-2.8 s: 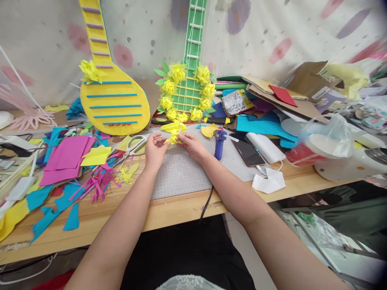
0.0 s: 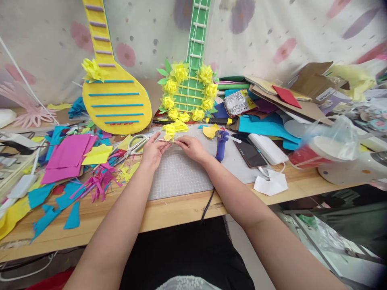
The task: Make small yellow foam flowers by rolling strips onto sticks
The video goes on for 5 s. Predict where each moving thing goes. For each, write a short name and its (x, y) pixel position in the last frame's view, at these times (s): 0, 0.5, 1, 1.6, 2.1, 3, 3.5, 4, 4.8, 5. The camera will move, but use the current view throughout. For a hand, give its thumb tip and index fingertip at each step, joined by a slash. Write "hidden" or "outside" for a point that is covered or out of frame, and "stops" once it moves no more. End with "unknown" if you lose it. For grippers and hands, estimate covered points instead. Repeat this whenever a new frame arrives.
small yellow foam flower: (169, 136) (170, 136) (166, 134) (166, 135) (168, 135) (166, 134) (166, 135) (167, 134) (161, 132) (162, 133)
left hand: (166, 143)/(161, 132) (169, 141)/(161, 132) (165, 139)/(155, 138) (162, 135)/(153, 142) (163, 136)/(159, 138) (164, 138)/(154, 140) (165, 140)/(153, 138) (169, 139)/(155, 133) (161, 137)/(152, 139) (161, 138)/(155, 139)
right hand: (175, 143)/(173, 145) (175, 142)/(174, 148) (171, 141)/(173, 147) (170, 144)/(171, 149) (172, 143)/(176, 150) (173, 144)/(173, 146) (177, 144)/(178, 139) (169, 136)/(156, 124) (171, 133)/(171, 129) (171, 140)/(172, 141)

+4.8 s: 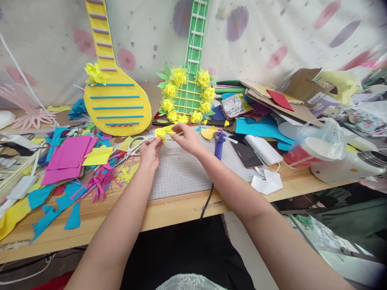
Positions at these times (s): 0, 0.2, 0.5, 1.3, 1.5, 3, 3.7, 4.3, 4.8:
right hand: (170, 134)/(170, 130) (170, 141)/(172, 143) (170, 141)/(172, 144) (172, 143)/(173, 147) stops

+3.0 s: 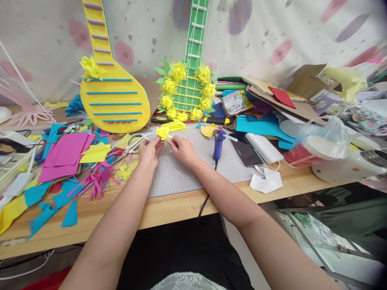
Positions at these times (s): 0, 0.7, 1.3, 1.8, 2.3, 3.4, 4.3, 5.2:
small yellow foam flower: (163, 133) (162, 133) (160, 133) (160, 132) (154, 131) (173, 140) (177, 133) (173, 136)
thin wooden stick: (166, 139) (166, 139) (165, 140) (166, 140) (169, 141) (175, 130) (179, 127) (174, 129)
left hand: (160, 138)/(152, 140) (160, 138)/(152, 139) (160, 139)/(155, 136) (160, 138)/(154, 136) (154, 137)/(149, 136) (168, 143)/(161, 141) (170, 143)/(169, 140) (173, 143)/(165, 141)
right hand: (168, 142)/(170, 146) (169, 141)/(170, 145) (168, 141)/(171, 145) (169, 142)/(171, 145) (173, 144)/(174, 145) (179, 134)/(180, 136) (182, 131)/(184, 134) (178, 134)/(178, 136)

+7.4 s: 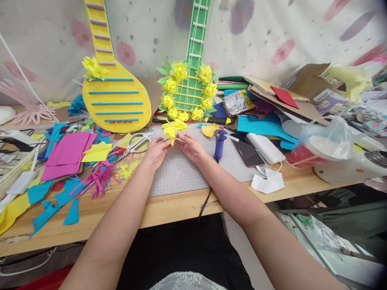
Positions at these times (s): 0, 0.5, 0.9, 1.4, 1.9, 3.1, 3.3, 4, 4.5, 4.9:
thin wooden stick: (174, 130) (172, 130) (172, 130) (170, 131) (166, 138) (170, 144) (173, 147) hidden hidden (171, 149)
left hand: (171, 141)/(164, 139) (168, 140)/(162, 138) (169, 139)/(162, 136) (169, 138)/(162, 136) (162, 138)/(154, 136) (164, 138)/(155, 137) (166, 139)/(158, 138) (169, 140)/(163, 138) (167, 140)/(156, 139) (166, 138)/(156, 138)
right hand: (179, 135)/(179, 136) (178, 136)/(179, 137) (178, 136)/(179, 136) (176, 136)/(177, 137) (172, 141)/(172, 147) (173, 145)/(172, 136) (175, 144)/(174, 136) (176, 145)/(174, 135) (175, 145)/(174, 135) (172, 147)/(173, 136)

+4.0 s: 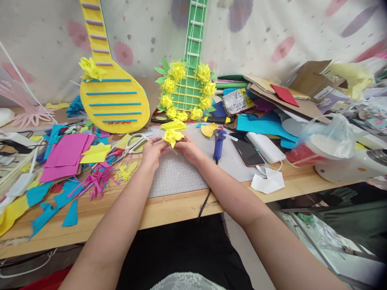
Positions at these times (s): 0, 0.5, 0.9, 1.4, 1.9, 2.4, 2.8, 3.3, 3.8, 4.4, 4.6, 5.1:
small yellow foam flower: (173, 137) (173, 137) (170, 136) (169, 134) (169, 135) (166, 134) (165, 134) (166, 135) (166, 136) (165, 139) (163, 139) (162, 137)
left hand: (168, 141)/(161, 138) (166, 140)/(155, 140) (164, 138)/(154, 138) (164, 138)/(152, 139) (163, 138)/(155, 139) (161, 138)/(151, 141) (162, 138)/(154, 139) (161, 139)/(151, 140) (160, 138)/(151, 139) (161, 139)/(153, 138) (159, 138)/(150, 139) (158, 138)/(144, 141)
right hand: (175, 146)/(173, 136) (173, 146)/(173, 135) (170, 147)/(172, 137) (166, 148)/(174, 144) (167, 145)/(176, 141) (170, 144)/(176, 139) (168, 144)/(176, 140) (168, 145)/(173, 144) (168, 145)/(172, 148) (168, 148)/(173, 150) (168, 147)/(171, 150) (167, 145)/(170, 147)

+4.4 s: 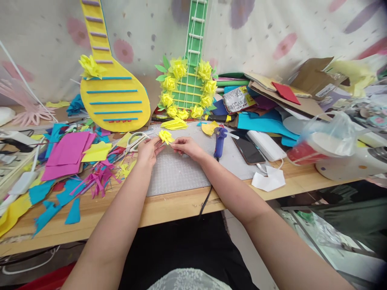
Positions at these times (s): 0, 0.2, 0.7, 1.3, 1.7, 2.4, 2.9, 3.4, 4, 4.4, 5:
left hand: (161, 137)/(154, 136) (160, 137)/(151, 137) (159, 136)/(145, 139) (160, 136)/(145, 139) (165, 138)/(151, 136) (162, 137)/(150, 138) (160, 139)/(150, 140) (161, 138)/(153, 138) (161, 139)/(150, 140) (162, 139)/(152, 139) (155, 137)/(148, 138)

